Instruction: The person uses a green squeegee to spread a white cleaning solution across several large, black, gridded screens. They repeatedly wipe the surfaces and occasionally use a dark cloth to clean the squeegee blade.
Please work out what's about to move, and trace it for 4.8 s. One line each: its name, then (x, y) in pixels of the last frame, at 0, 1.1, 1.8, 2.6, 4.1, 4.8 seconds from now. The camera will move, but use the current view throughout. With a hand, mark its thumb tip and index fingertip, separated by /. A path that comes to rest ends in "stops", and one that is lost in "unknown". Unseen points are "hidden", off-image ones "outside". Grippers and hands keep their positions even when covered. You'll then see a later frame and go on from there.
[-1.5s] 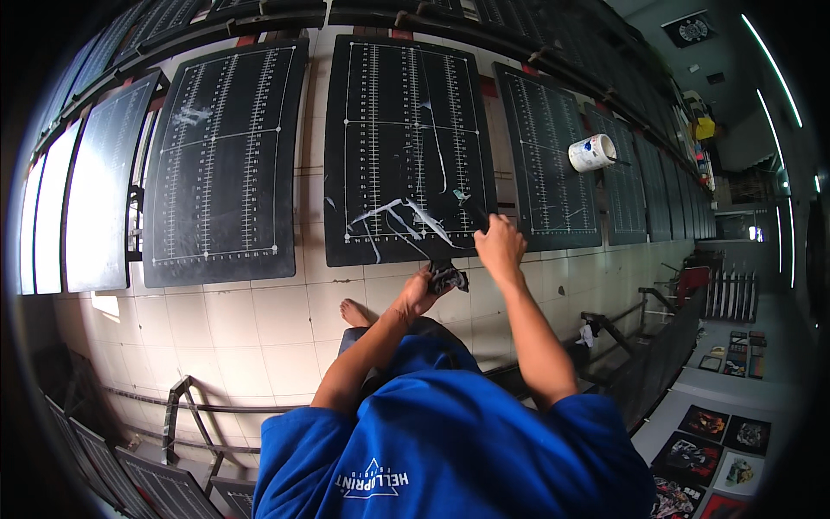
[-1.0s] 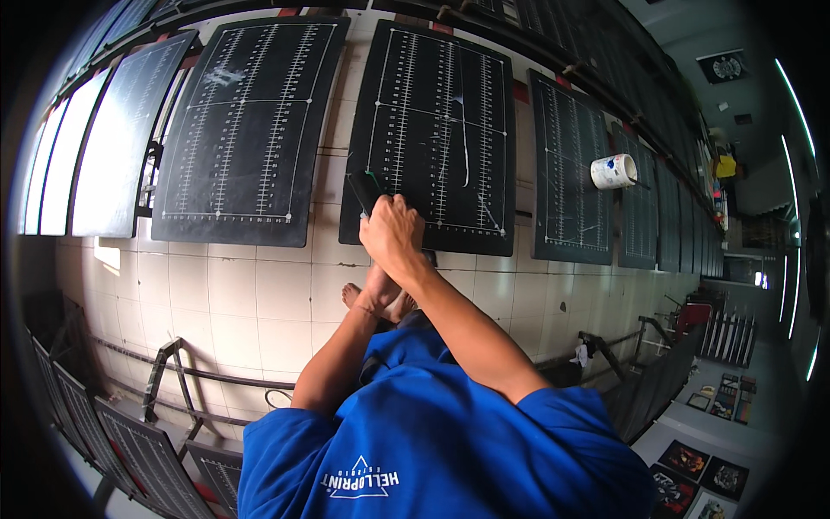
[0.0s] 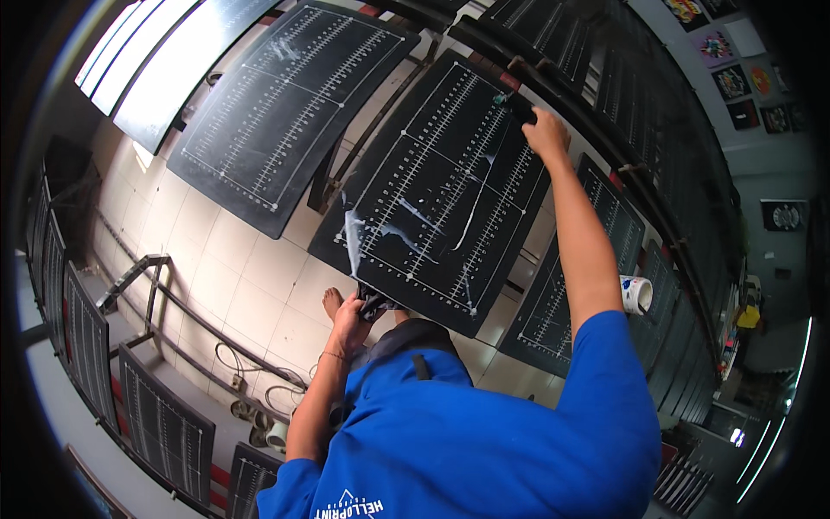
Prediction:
green-bladed squeegee with metal handle: (517, 109) (457, 190) (431, 178) (428, 272) (365, 247) (356, 239)
dark crumpled cloth: (373, 304) (389, 318) (389, 318) (394, 316) (350, 283) (342, 287)
left hand: (366, 304)/(375, 283) (379, 325)/(384, 304) (378, 328)/(384, 305) (384, 325)/(389, 303) (349, 293)/(342, 271) (339, 299)/(332, 277)
right hand: (528, 123)/(534, 108) (473, 206)/(465, 191) (443, 190)/(433, 176) (441, 292)/(430, 269) (389, 241)/(373, 243) (387, 234)/(366, 233)

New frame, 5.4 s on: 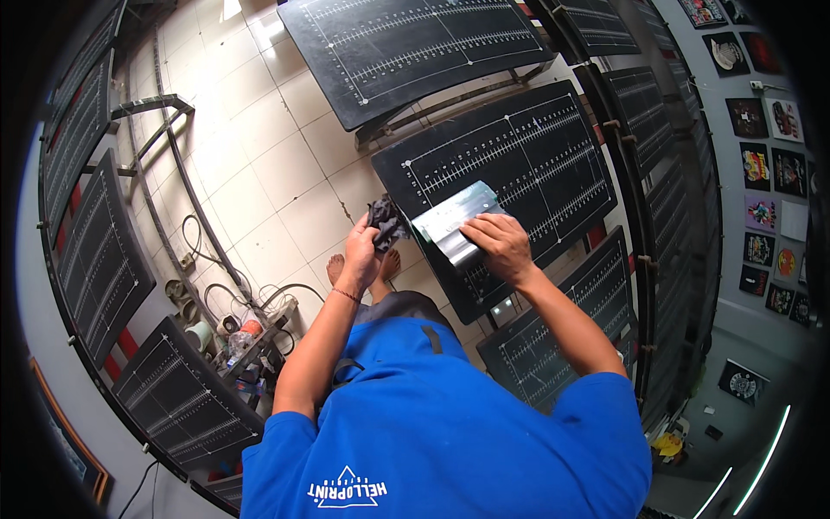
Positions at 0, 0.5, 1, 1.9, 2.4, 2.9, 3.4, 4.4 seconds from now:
green-bladed squeegee with metal handle: (456, 223) (439, 201) (468, 197) (468, 289) (482, 256) (571, 271) (562, 317) (485, 253)
dark crumpled cloth: (386, 223) (394, 243) (404, 261) (425, 287) (426, 286) (408, 296) (413, 299) (419, 303)
left hand: (378, 232)/(386, 208) (385, 251)/(393, 227) (395, 267)/(404, 244) (417, 292)/(429, 273) (416, 290)/(430, 271) (400, 300)/(412, 282) (405, 301)/(418, 288) (409, 305)/(421, 287)
right hand: (482, 236)/(467, 226) (464, 212)/(449, 202) (498, 206)/(480, 194) (483, 300)/(478, 286) (498, 261)/(502, 247) (579, 282)/(575, 277) (543, 327)/(561, 323) (490, 267)/(487, 248)

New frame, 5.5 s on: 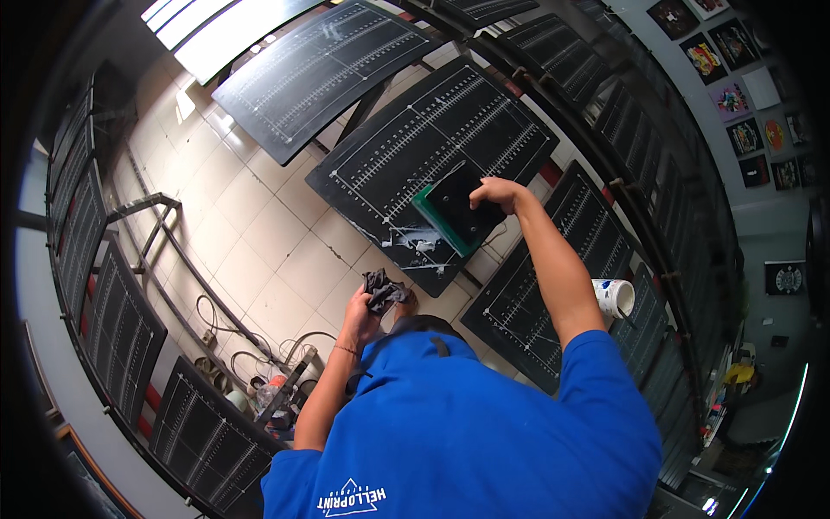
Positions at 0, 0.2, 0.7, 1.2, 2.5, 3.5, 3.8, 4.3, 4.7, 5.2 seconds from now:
green-bladed squeegee with metal handle: (459, 209) (497, 198) (585, 208) (602, 210) (418, 232) (540, 206) (573, 231) (550, 303) (458, 269) (447, 252)
dark crumpled cloth: (384, 291) (386, 292) (373, 301) (363, 300) (409, 302) (432, 311) (424, 310) (424, 311) (414, 306) (408, 312)
left hand: (375, 298)/(382, 276) (377, 298)/(385, 279) (365, 304)/(373, 288) (355, 305)/(363, 289) (400, 307)/(407, 288) (421, 306)/(431, 291) (414, 306)/(425, 292) (414, 305)/(426, 293) (405, 306)/(417, 295) (399, 313)/(410, 299)
right hand: (474, 202)/(476, 197) (514, 197)/(508, 196) (596, 212)/(603, 198) (611, 216)/(618, 208) (434, 233)/(423, 229) (565, 213)/(561, 203) (579, 238)/(586, 231) (549, 317)/(559, 312) (476, 289)/(478, 271) (452, 266)/(452, 246)

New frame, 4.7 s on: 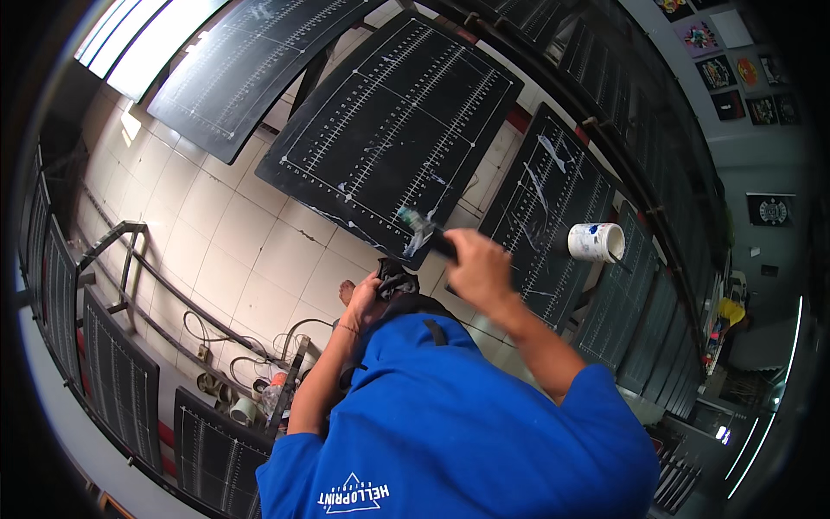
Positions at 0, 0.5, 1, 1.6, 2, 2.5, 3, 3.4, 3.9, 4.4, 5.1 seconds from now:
green-bladed squeegee with metal handle: (434, 237) (419, 220) (439, 138) (415, 203) (550, 239) (539, 280) (452, 252) (304, 171) (375, 213) (448, 212) (513, 229)
dark crumpled cloth: (396, 280) (390, 288) (389, 285) (391, 279) (395, 283) (400, 277) (400, 282) (402, 276) (356, 259) (405, 275) (382, 282)
left hand: (385, 282)/(396, 268) (381, 291)/(390, 274) (379, 289)/(388, 272) (381, 280)/(393, 267) (384, 278)/(397, 270) (387, 274)/(400, 263) (387, 281)/(398, 266) (391, 283)/(397, 264) (354, 270)/(350, 246) (396, 282)/(400, 261) (372, 273)/(385, 264)
right hand: (457, 256)/(456, 235) (428, 234)/(424, 213) (458, 153)/(452, 140) (437, 211)/(433, 201) (563, 249)/(565, 236) (538, 309)/(551, 288) (473, 270)/(468, 245) (330, 157)/(316, 162) (391, 214)/(377, 212) (465, 209)/(451, 210) (521, 253)/(523, 232)

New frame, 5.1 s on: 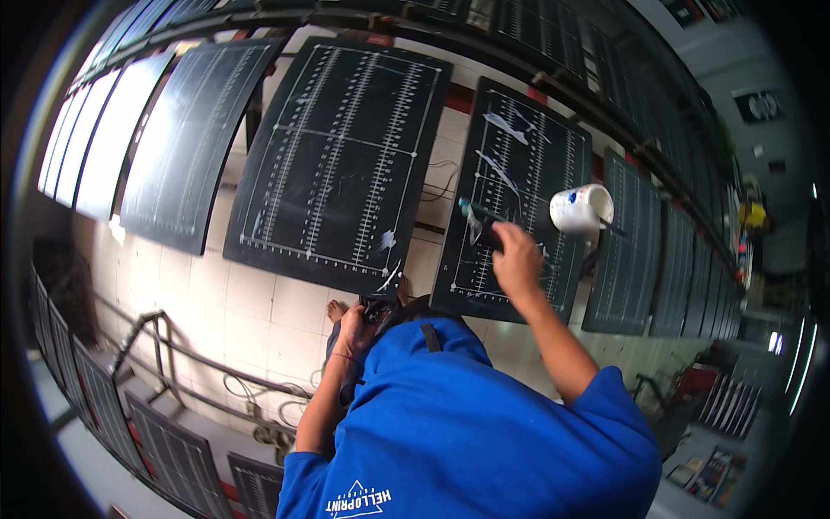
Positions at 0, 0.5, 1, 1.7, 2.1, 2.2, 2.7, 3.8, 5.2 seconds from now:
green-bladed squeegee with metal handle: (484, 227) (404, 276) (355, 289) (353, 263) (377, 168) (386, 129) (339, 147) (365, 78) (353, 137)
dark crumpled cloth: (379, 310) (348, 307) (315, 306) (319, 306) (332, 309) (328, 309) (325, 308) (316, 305) (323, 306)
left hand: (367, 304)/(377, 291) (337, 300)/(354, 296) (319, 299)/(335, 296) (316, 293)/(332, 288) (319, 299)/(335, 288) (314, 300)/(329, 289) (320, 291)/(331, 287) (302, 300)/(314, 286) (311, 301)/(321, 286)
right hand: (499, 249)/(495, 227) (418, 311)/(413, 285) (350, 308)/(348, 286) (354, 281)/(351, 258) (384, 184)/(376, 166) (397, 140)/(386, 127) (362, 150)/(358, 142) (376, 93)/(383, 83) (380, 151)/(370, 139)

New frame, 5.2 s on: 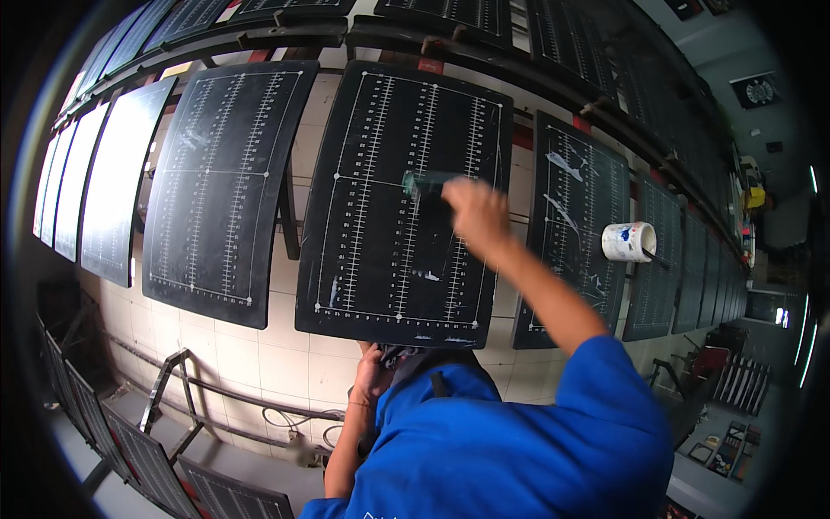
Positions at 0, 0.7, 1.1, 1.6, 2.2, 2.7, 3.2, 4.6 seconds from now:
green-bladed squeegee with metal handle: (432, 189) (485, 105) (476, 262) (485, 308) (388, 313) (469, 293) (537, 351) (337, 277)
dark crumpled cloth: (397, 354) (386, 361) (387, 352) (403, 346) (377, 342) (356, 337) (349, 348) (361, 341)
left hand: (384, 351)/(392, 334) (373, 362)/(382, 345) (373, 350)/(391, 339) (401, 333)/(416, 337) (409, 341)/(425, 342) (341, 338)/(356, 327) (332, 347)/(350, 339) (347, 341)/(359, 329)
right hand: (463, 206)/(451, 193) (502, 115)/(496, 97) (493, 285)/(491, 264) (489, 324)/(498, 307) (379, 337)/(396, 337) (481, 309)/(487, 311) (520, 370)/(541, 358) (361, 297)/(354, 275)

